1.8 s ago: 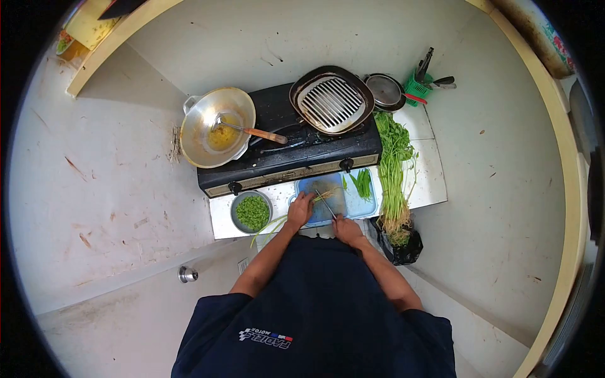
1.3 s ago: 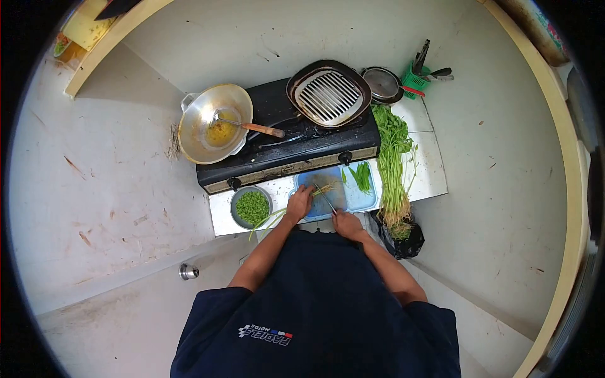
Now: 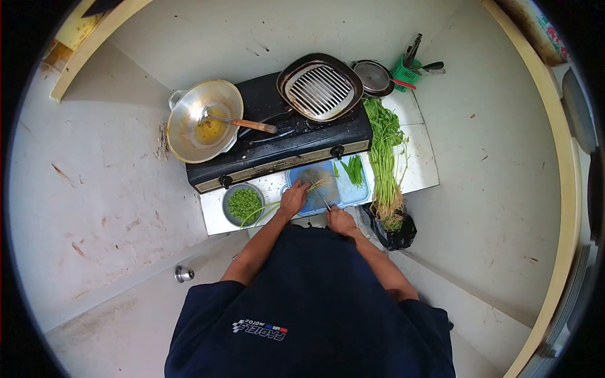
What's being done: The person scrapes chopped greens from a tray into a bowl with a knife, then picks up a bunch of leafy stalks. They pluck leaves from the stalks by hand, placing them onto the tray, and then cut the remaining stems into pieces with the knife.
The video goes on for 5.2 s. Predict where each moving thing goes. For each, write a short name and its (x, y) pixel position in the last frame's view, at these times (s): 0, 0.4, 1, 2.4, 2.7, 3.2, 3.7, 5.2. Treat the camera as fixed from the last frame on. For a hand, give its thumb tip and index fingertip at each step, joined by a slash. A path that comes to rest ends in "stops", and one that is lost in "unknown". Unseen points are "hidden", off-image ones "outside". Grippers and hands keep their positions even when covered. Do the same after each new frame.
long green stems: (274, 204) (275, 204) (273, 205) (249, 216) (253, 219) (269, 214) (269, 194) (263, 188)
left hand: (305, 192)/(308, 187) (305, 191)/(308, 186) (305, 191)/(308, 185) (280, 189)/(277, 185) (288, 189)/(286, 185) (305, 197)/(305, 192) (277, 193)/(277, 186) (251, 185)/(248, 173)
right hand: (327, 212)/(334, 211) (327, 211)/(335, 212) (328, 211)/(334, 212) (333, 202)/(335, 195) (335, 200)/(334, 193) (316, 193)/(312, 187) (309, 179)/(308, 178) (329, 183)/(327, 174)

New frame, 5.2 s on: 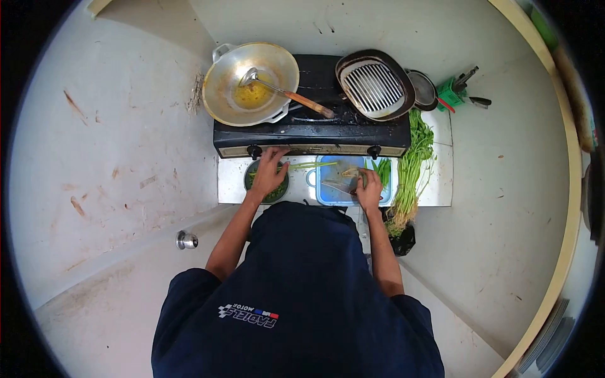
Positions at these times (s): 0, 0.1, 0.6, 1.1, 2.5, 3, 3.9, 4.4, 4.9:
tan root ends: (350, 172) (350, 172) (344, 172) (347, 171) (359, 186) (364, 184) (368, 225) (382, 242) (371, 265)
left hand: (288, 164)/(288, 150) (301, 166)/(303, 157) (337, 179)/(343, 172) (342, 176)/(343, 170) (362, 188)/(361, 182) (365, 185)/(365, 179) (369, 226)/(372, 221) (384, 245)/(386, 238) (372, 266)/(372, 262)
right hand: (361, 180)/(362, 170) (364, 182)/(364, 173) (353, 183)/(350, 173) (355, 176)/(356, 171) (366, 188)/(363, 184) (371, 186)/(371, 182) (372, 229)/(372, 226) (385, 248)/(386, 244) (373, 270)/(374, 267)

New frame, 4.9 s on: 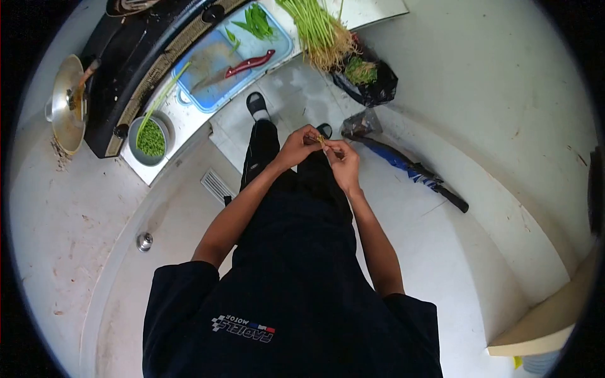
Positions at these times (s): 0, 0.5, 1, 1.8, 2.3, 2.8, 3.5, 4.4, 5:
long green stems: (158, 103) (158, 103) (158, 103) (158, 103) (158, 103) (158, 103) (158, 103) (158, 107) (143, 97)
tan root ends: (322, 143) (328, 135) (336, 131) (373, 88) (379, 69) hidden hidden hidden hidden
left hand: (323, 145)/(320, 138) (325, 137)/(324, 132) (335, 130)/(334, 127) (370, 84)/(370, 82) (349, 82)/(342, 79) (320, 106)/(321, 102) (238, 100)/(242, 95) (165, 100)/(163, 92) (147, 87)/(147, 76)
right hand: (327, 149)/(327, 144) (331, 139)/(332, 136) (338, 135)/(338, 132) (381, 94)/(381, 92) (367, 117)/(367, 111) (327, 150)/(327, 143) (283, 102)/(282, 99) (212, 85)/(208, 84) (178, 43)/(177, 42)

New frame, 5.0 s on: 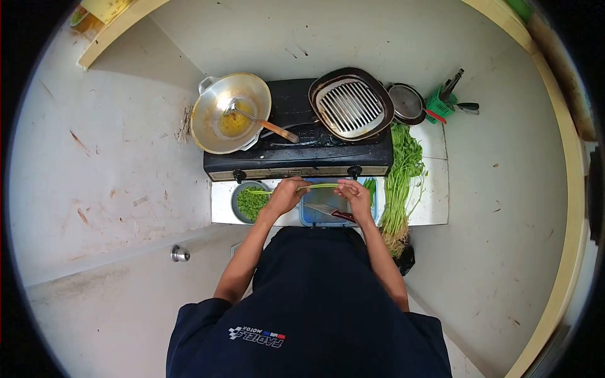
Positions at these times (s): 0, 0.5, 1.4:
long green stems: (293, 188) (309, 193) (312, 203)
left hand: (307, 190)/(311, 184) (317, 193)/(318, 187) (313, 203)/(315, 201)
right hand: (341, 186)/(338, 181) (354, 183)/(349, 177) (358, 183)/(354, 181)

